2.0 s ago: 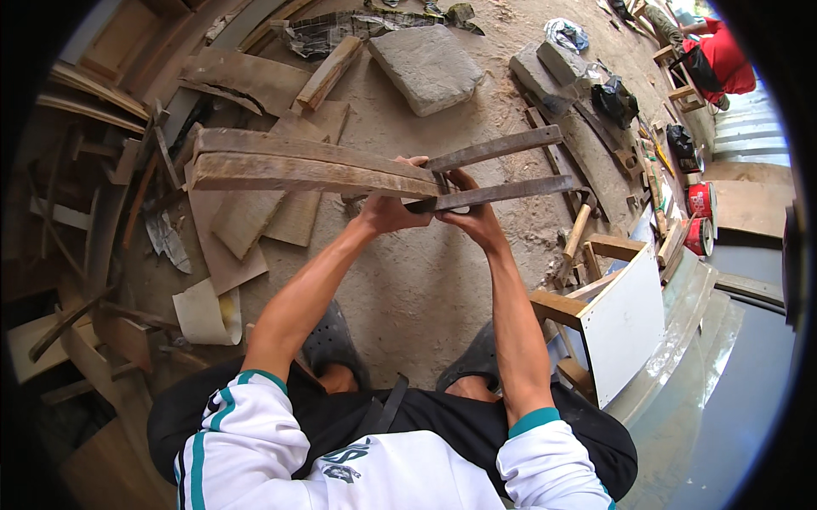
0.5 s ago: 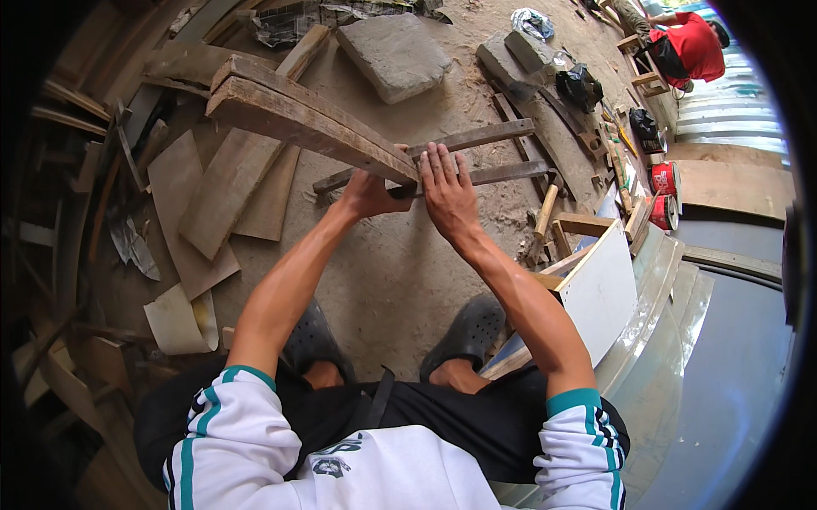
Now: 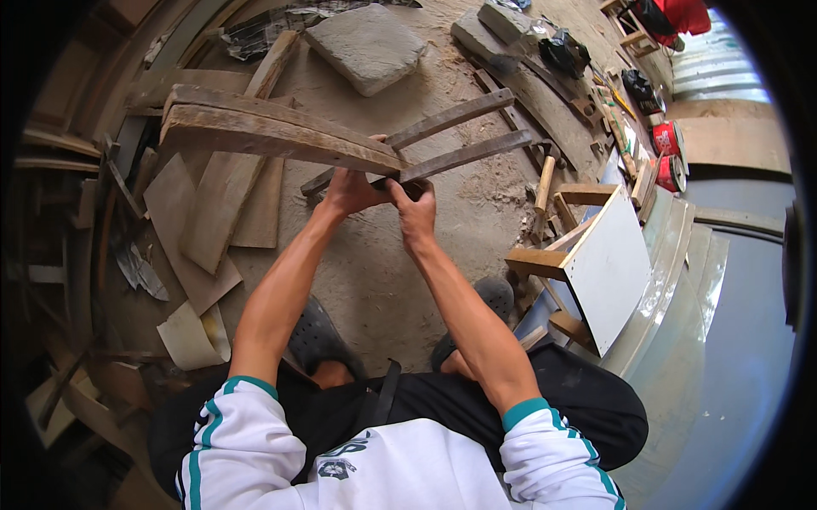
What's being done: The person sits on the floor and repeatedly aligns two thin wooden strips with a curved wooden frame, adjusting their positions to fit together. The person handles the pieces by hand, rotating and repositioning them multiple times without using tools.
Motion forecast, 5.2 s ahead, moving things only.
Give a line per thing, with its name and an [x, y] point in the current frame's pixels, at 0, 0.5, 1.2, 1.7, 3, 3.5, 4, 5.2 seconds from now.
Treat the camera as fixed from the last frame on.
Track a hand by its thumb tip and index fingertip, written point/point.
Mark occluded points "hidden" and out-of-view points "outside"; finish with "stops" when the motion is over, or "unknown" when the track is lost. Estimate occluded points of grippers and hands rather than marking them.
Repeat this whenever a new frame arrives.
right hand: [393, 179]/[407, 175] [388, 173]/[396, 179] [388, 173]/[401, 180] [388, 173]/[402, 180] [462, 150]/[463, 151] [412, 146]/[435, 104] [412, 164]/[425, 120] [404, 183]/[420, 170]

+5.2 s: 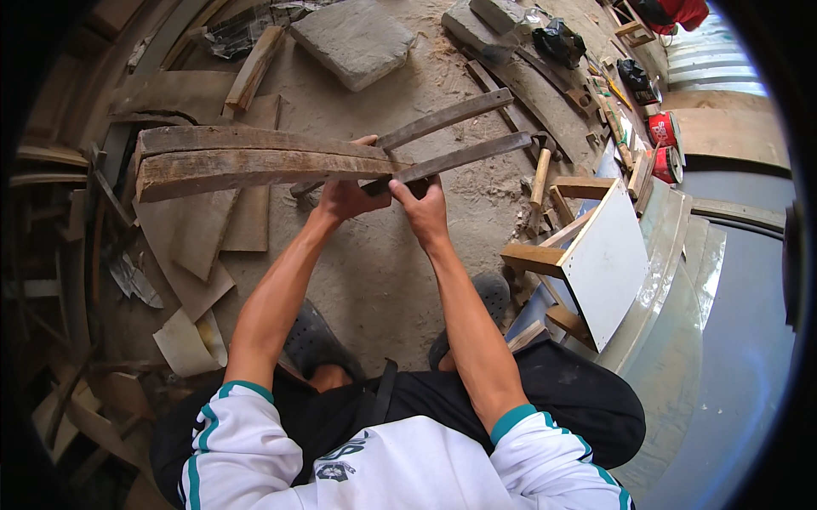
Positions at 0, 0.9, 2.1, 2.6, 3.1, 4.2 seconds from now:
crossed wooden frame pieces: [361, 162] [364, 166] [352, 163] [351, 151] [345, 152] [329, 163]
short flat wooden strip: [504, 112] [504, 112] [524, 41] [405, 99] [375, 136] [362, 140]
left hand: [389, 192]/[377, 145] [390, 191]/[377, 147] [383, 183]/[364, 136] [385, 178]/[364, 129] [384, 174]/[368, 135] [361, 182]/[338, 141]
right hand: [395, 180]/[411, 167] [383, 187]/[400, 169] [526, 95]/[542, 92] [438, 167]/[458, 137] [403, 192]/[422, 170] [386, 187]/[393, 190]

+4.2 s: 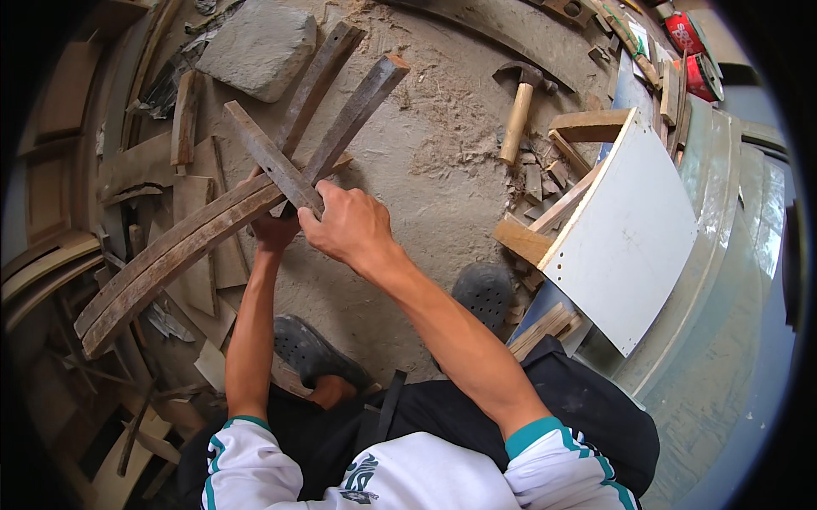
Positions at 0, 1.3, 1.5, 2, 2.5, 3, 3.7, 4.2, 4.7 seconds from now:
short flat wooden strip: [277, 163] [298, 156] [312, 143] [334, 113] [344, 104] [340, 107] stops
right hand: [307, 212]/[327, 204] [329, 184]/[351, 172] [344, 169]/[366, 157] [367, 134]/[392, 129] [365, 127]/[394, 112] [365, 127]/[395, 115] [371, 126]/[395, 120] [369, 126]/[393, 121] [362, 124]/[394, 110]

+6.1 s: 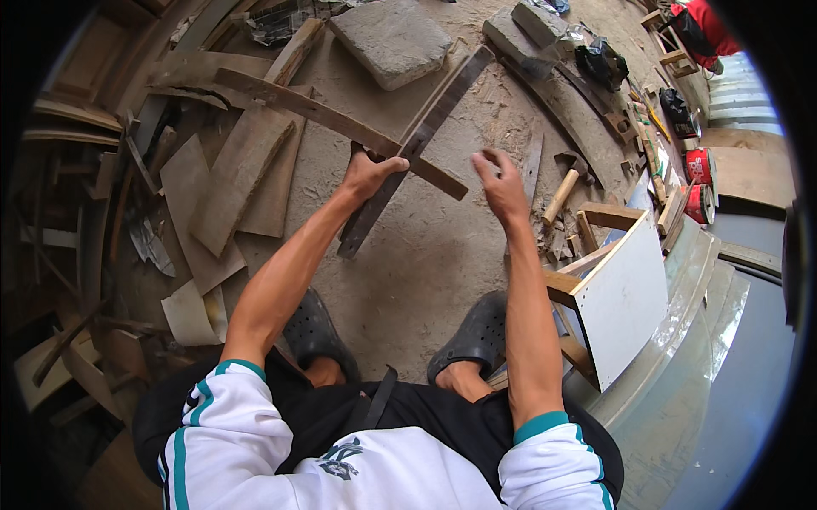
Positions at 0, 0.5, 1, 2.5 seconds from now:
crossed wooden frame pieces: [387, 149] [410, 165] [415, 172] [413, 173]
left hand: [406, 166]/[391, 151] [427, 181]/[413, 183] [424, 183]/[410, 193] [408, 136]/[389, 146]
right hand: [472, 160]/[485, 154] [434, 176]/[448, 181] [431, 176]/[437, 187] [429, 177]/[437, 186]

